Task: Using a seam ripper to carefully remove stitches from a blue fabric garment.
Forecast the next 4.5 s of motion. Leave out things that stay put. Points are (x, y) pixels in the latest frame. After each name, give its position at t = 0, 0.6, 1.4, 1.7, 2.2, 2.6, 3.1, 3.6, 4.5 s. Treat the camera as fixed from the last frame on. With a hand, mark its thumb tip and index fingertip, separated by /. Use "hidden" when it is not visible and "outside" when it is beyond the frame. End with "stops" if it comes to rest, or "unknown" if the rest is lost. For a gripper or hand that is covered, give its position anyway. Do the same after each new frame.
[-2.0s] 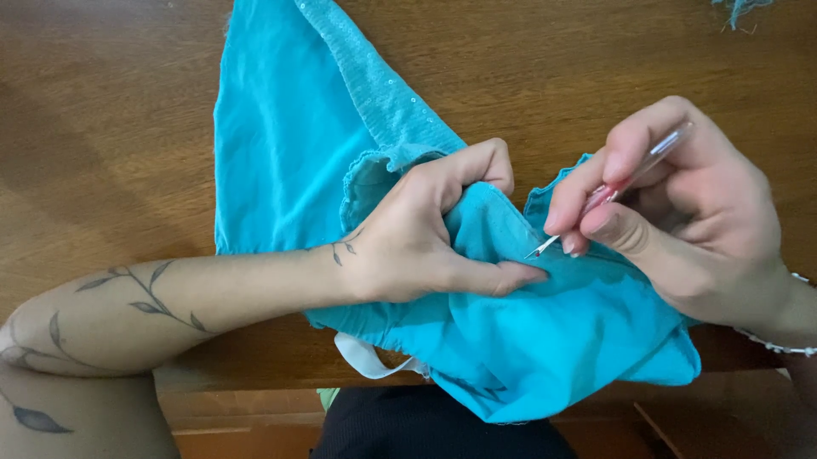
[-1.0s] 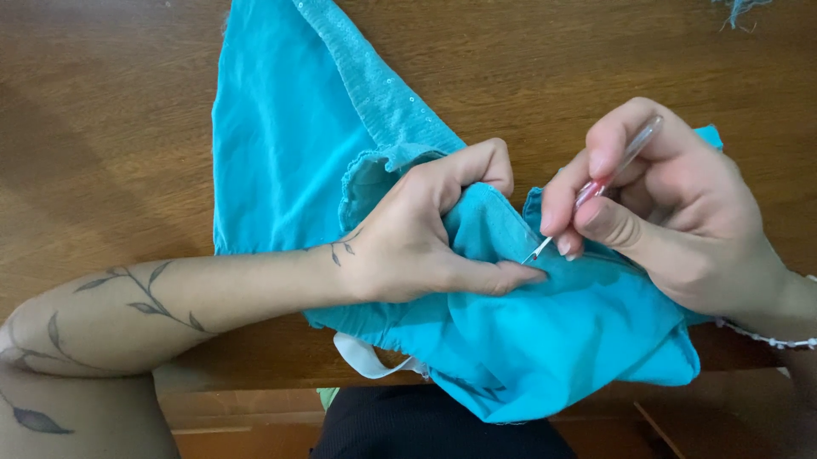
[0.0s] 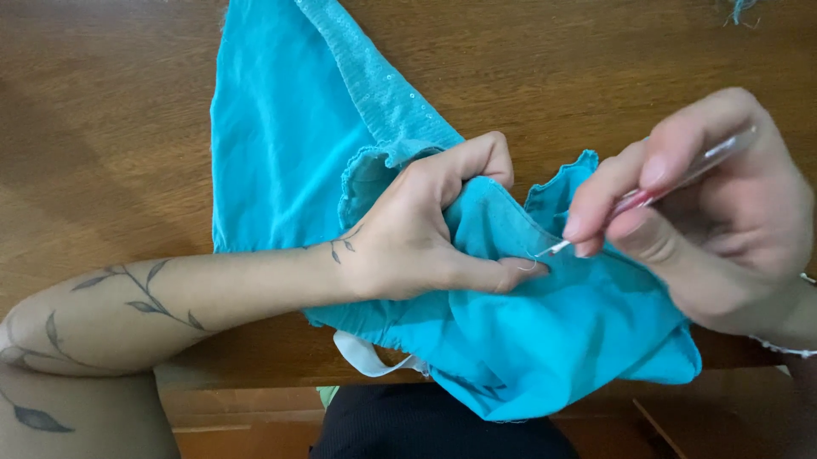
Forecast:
red and clear seam ripper: (645, 195) (632, 201) (582, 193) (586, 191) (603, 177) (708, 189) (636, 194) (629, 200) (601, 182)
right hand: (619, 220)/(655, 179) (600, 224)/(640, 189) (586, 199)/(593, 181) (592, 196)/(601, 178) (607, 186)/(626, 169) (752, 193)/(764, 171) (598, 231)/(661, 166) (585, 230)/(652, 175) (577, 208)/(611, 157)

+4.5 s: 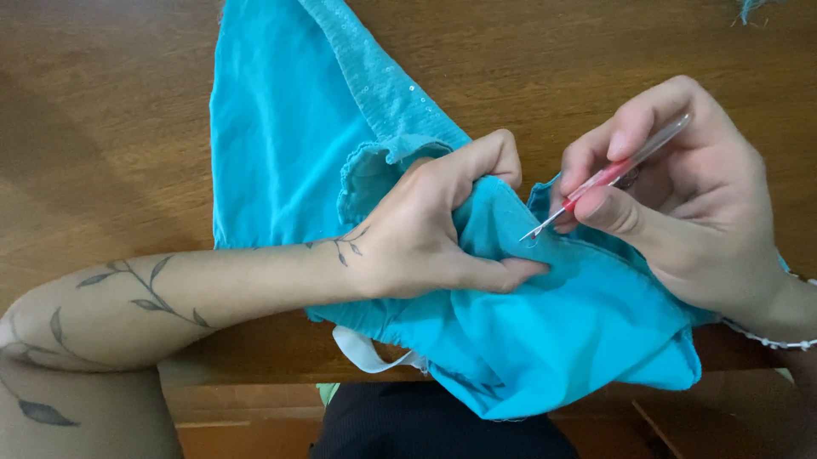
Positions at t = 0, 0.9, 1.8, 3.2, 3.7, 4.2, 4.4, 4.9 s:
turquoise fabric garment: (479, 303) (480, 306) (479, 307) (490, 314) (501, 315) (495, 314) (482, 287) (484, 289)
red and clear seam ripper: (605, 179) (559, 210) hidden hidden hidden hidden (631, 249) outside
left hand: (542, 274)/(495, 206) (543, 280)/(500, 213) (544, 268)/(497, 208) (558, 271)/(496, 204) (557, 280)/(504, 223) (557, 264)/(502, 251) (552, 246)/(501, 226) (544, 224)/(541, 231)
right hand: (579, 205)/(616, 153) (541, 236)/(561, 201) (550, 251)/(545, 214) (630, 226)/(614, 241) outside (661, 183)/(672, 120) (562, 265)/(555, 236) outside/(718, 194)

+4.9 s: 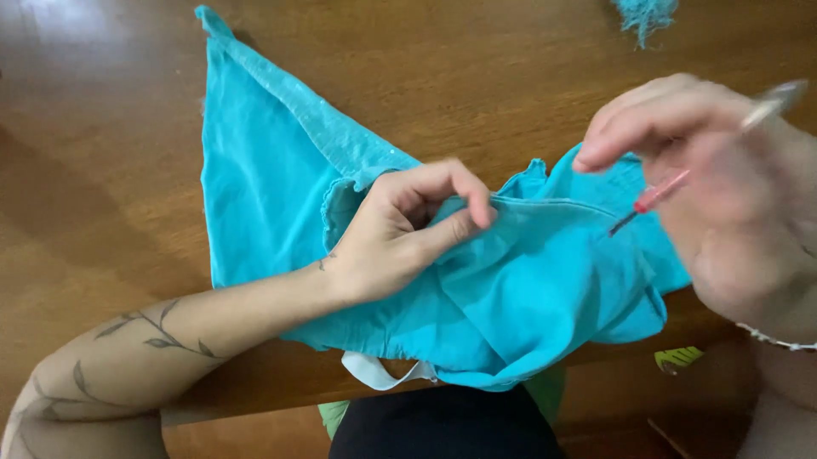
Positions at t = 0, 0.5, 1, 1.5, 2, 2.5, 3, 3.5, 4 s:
red and clear seam ripper: (702, 162) (601, 160) (589, 162) (583, 167) (546, 185) (530, 188) (599, 162) (587, 168) (566, 169)
left hand: (487, 215)/(487, 221) (496, 236)/(509, 196) (492, 240)/(510, 187) (494, 241)/(512, 188) (504, 255)/(502, 208) (497, 246)/(504, 235) (500, 251)/(511, 213) stops
right hand: (716, 160)/(609, 159) (580, 188)/(579, 168) (562, 191)/(574, 164) (559, 195)/(569, 165) (540, 193)/(532, 191) (531, 175)/(520, 194) (577, 190)/(576, 171) (560, 197)/(568, 168) (551, 190)/(547, 173)

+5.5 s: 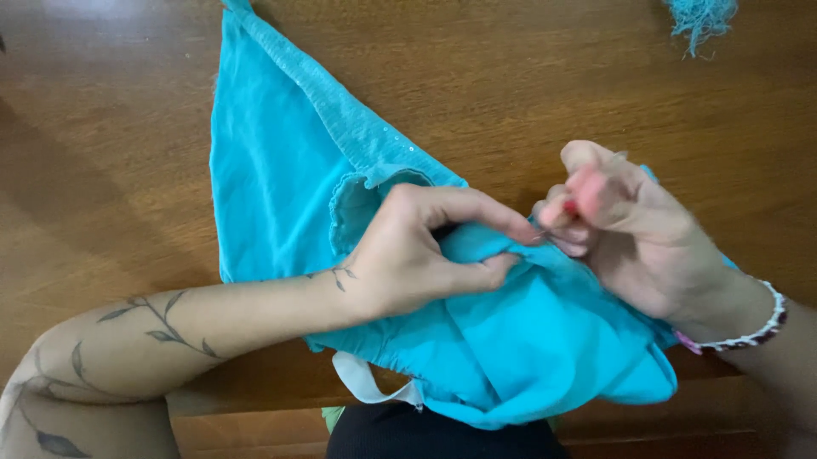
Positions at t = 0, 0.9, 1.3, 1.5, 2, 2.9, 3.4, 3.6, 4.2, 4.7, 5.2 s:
red and clear seam ripper: (574, 204) (615, 191) (618, 190) (620, 192) (624, 195) (619, 199) (613, 189) (643, 190) (632, 228) (634, 225) (623, 215)
right hand: (594, 188)/(594, 207) (578, 213)/(649, 151) (579, 212)/(651, 150) (582, 215)/(655, 152) (578, 223)/(661, 162) (574, 224)/(655, 164) (586, 208)/(638, 132) (594, 218)/(660, 146) (585, 254)/(640, 205) (585, 247)/(632, 207) (576, 238)/(636, 188)

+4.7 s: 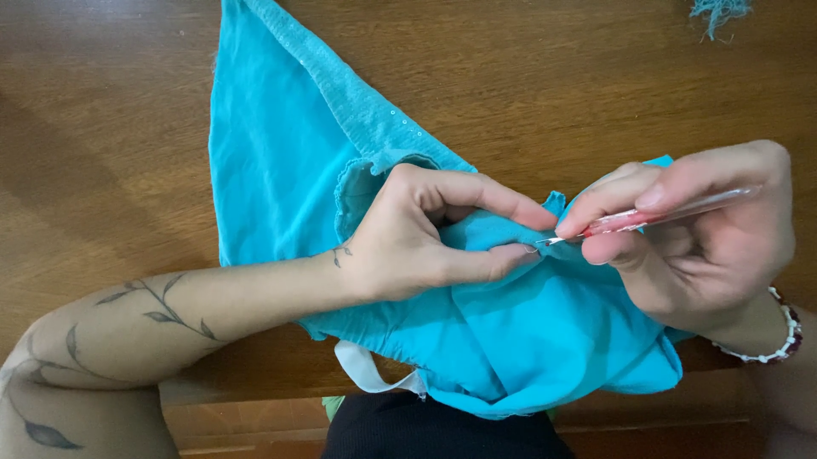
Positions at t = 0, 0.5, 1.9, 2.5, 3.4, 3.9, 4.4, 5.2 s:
red and clear seam ripper: (648, 218) (638, 208) (638, 214) (633, 200) (643, 210) (628, 194) (623, 194) (647, 195)
right hand: (596, 241)/(647, 199) (587, 231)/(653, 180) (583, 235)/(636, 201) (585, 218)/(646, 179) (591, 235)/(653, 188) (591, 214)/(641, 170) (589, 213)/(631, 178) (617, 213)/(665, 174)

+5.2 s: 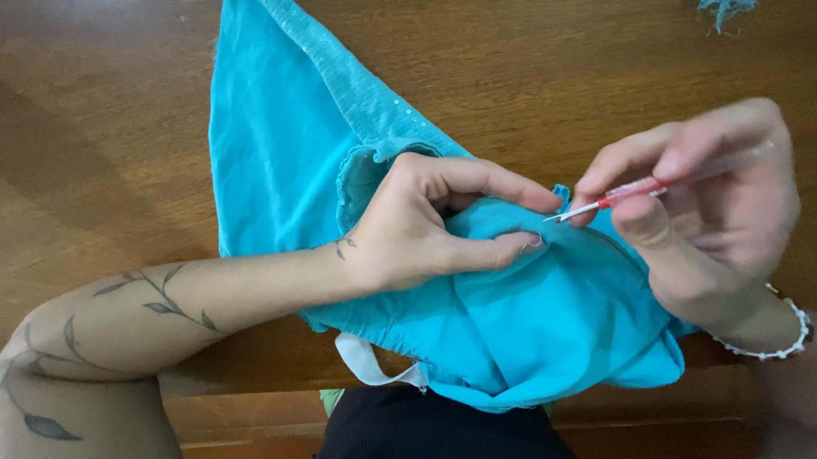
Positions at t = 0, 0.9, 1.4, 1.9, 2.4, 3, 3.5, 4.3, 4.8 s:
turquoise fabric garment: (468, 289) (469, 290) (467, 290) (465, 282) (469, 285) (467, 285) (508, 285) (494, 304) (507, 293)
red and clear seam ripper: (655, 185) (633, 209) (612, 199) (595, 230) (608, 271) hidden hidden (645, 267) (700, 261)
left hand: (533, 247)/(554, 201) (533, 249)/(554, 207) (530, 251)/(548, 217) (533, 243)/(545, 203) (538, 243)/(546, 178) (535, 233)/(544, 177) (551, 236)/(557, 199) (557, 259)/(561, 218) (551, 245)/(450, 217)
right hand: (625, 203)/(674, 164) (586, 233)/(643, 191) (587, 217)/(614, 186) (574, 251)/(587, 226) (525, 249)/(542, 221) (607, 209)/(579, 220) outside (549, 260)/(563, 239) (605, 260)/(595, 251)

